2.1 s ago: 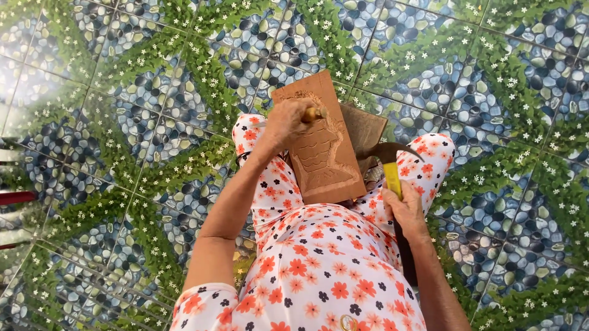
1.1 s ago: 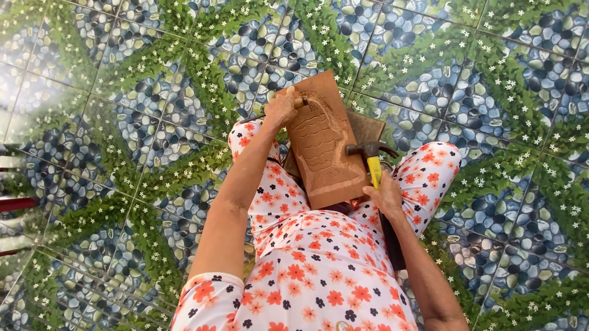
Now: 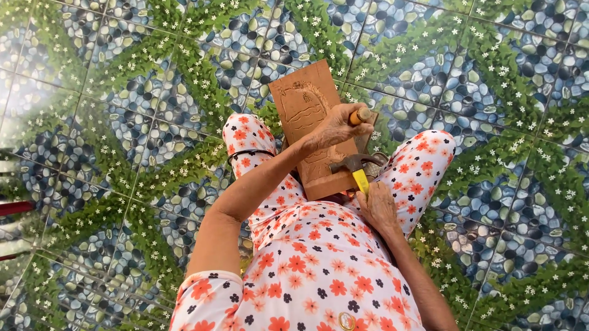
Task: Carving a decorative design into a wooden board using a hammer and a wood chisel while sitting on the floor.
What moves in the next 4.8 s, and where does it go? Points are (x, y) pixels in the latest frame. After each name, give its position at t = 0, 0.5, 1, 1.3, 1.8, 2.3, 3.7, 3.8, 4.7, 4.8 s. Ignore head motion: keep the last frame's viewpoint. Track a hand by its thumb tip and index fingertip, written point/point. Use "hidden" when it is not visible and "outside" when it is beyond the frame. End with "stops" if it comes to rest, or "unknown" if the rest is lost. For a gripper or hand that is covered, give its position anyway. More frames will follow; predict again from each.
claw hammer with yellow and black handle: (365, 189) (365, 190) (365, 190) (365, 190) (365, 191) (365, 190) (397, 165) (402, 157) stops
wood chisel with wooden handle: (346, 123) (338, 122) (331, 122) (318, 120) (312, 118) (315, 119) (331, 130) (332, 128) (329, 130) (326, 129)
left hand: (373, 127)/(369, 124) (365, 119)/(359, 121) (357, 113)/(354, 111) (339, 108)/(336, 107) (329, 103)/(326, 104) (332, 106)/(329, 108) (354, 128)/(345, 135) (355, 127)/(347, 134) (354, 131)/(346, 133) (353, 131)/(347, 130)
right hand: (357, 195)/(369, 195) (354, 185)/(365, 191) (353, 183)/(366, 190) (354, 184)/(366, 190) (354, 183)/(365, 189) (355, 184)/(365, 189) (368, 145)/(367, 122) (372, 138)/(375, 120) (367, 145)/(364, 120) (366, 147)/(364, 122)

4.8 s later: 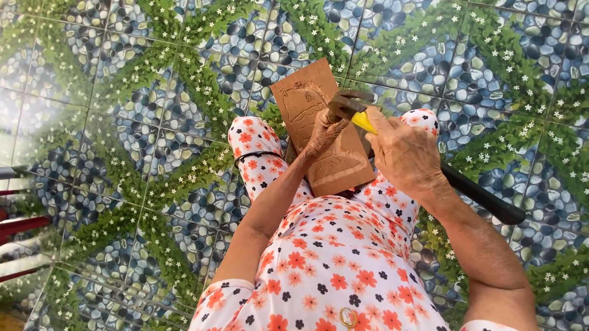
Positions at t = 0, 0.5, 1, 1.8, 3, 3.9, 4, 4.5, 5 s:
left hand: (357, 124)/(351, 123) (356, 119)/(348, 124) (347, 114)/(341, 124) (354, 123)/(352, 118) (355, 119)/(344, 126) (357, 121)/(350, 126) (354, 124)/(348, 128) (360, 121)/(355, 118) (354, 121)/(350, 125)
right hand: (371, 137)/(367, 111) (368, 133)/(368, 112) (380, 128)/(383, 107) (373, 132)/(377, 110) (370, 132)/(372, 115) (395, 130)/(395, 115) (373, 135)/(376, 116) (373, 139)/(378, 121) (378, 120)/(379, 114)

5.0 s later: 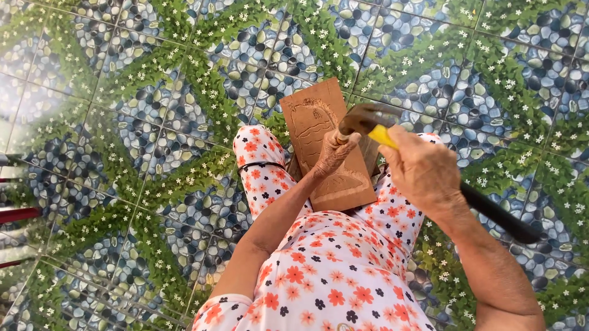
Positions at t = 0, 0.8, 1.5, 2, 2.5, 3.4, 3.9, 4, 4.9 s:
claw hammer with yellow and black handle: (423, 165) (415, 174) (433, 161) (424, 167) (432, 166) (431, 164) (425, 174) (424, 181) (419, 199)
wood chisel with wooden handle: (339, 142) (339, 144) (340, 142) (338, 142) (340, 144) (338, 140) (321, 145) (314, 148) (325, 150)
left hand: (360, 138)/(355, 142) (360, 143)/(350, 149) (361, 139)/(350, 146) (350, 137)/(346, 143) (362, 142)/(353, 147) (357, 136)/(345, 144) (341, 139)/(334, 149) (329, 140)/(325, 149) (335, 152)/(334, 146)
right hand: (388, 143)/(388, 136) (377, 154)/(381, 144) (407, 147)/(413, 124) (391, 151)/(394, 139) (406, 154)/(411, 133) (408, 149)/(410, 135) (404, 158)/(406, 144) (398, 166)/(405, 149) (406, 187)/(412, 177)

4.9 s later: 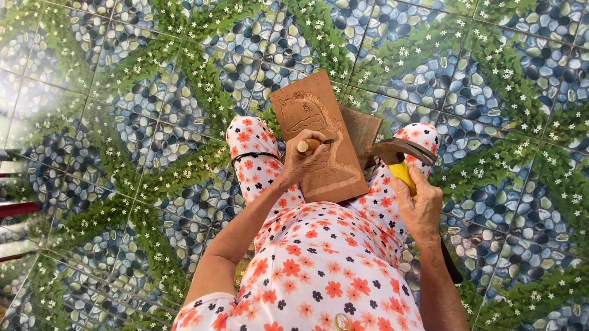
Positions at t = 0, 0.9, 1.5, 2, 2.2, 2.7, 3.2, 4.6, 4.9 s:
claw hammer with yellow and black handle: (410, 191) (406, 193) (406, 193) (401, 194) (399, 194) (396, 196) (395, 197) (380, 226) (381, 223)
wood chisel with wooden handle: (317, 143) (316, 145) (317, 151) (327, 177) (326, 176) (327, 176) (327, 175) (334, 170) (335, 169)
left hand: (327, 144)/(325, 139) (327, 147)/(325, 141) (327, 152)/(327, 149) (330, 183)/(335, 177) (330, 183)/(334, 182) (331, 178)/(332, 182) (331, 177)/(331, 181) (340, 176)/(342, 166) (341, 176)/(341, 166)
right hand: (397, 179)/(404, 169) (392, 180)/(398, 171) (392, 180)/(398, 171) (389, 181)/(395, 171) (387, 182)/(393, 172) (383, 184)/(389, 174) (381, 187)/(389, 177) (362, 226)/(366, 210) (361, 223)/(366, 210)

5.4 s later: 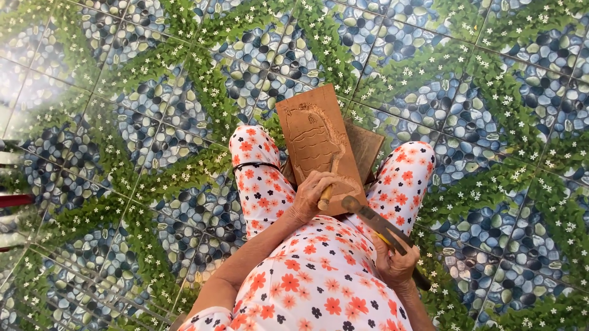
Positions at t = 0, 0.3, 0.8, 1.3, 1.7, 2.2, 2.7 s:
claw hammer with yellow and black handle: (388, 246) (390, 237) (378, 225) (379, 222) (386, 217) stops
wood chisel with wooden handle: (329, 186) (293, 167) (296, 157) (304, 154) (307, 141) (310, 148) (313, 151)
left hand: (335, 189)/(336, 179) (304, 156)/(305, 160) (320, 156)/(324, 129) (328, 150)/(324, 150) (332, 148)/(324, 144) (324, 148)/(320, 142) (327, 149)/(322, 145)
right hand: (375, 237)/(383, 230) (380, 232)/(387, 221) (371, 222)/(375, 210) (373, 218)/(375, 210) (379, 214)/(380, 211) stops

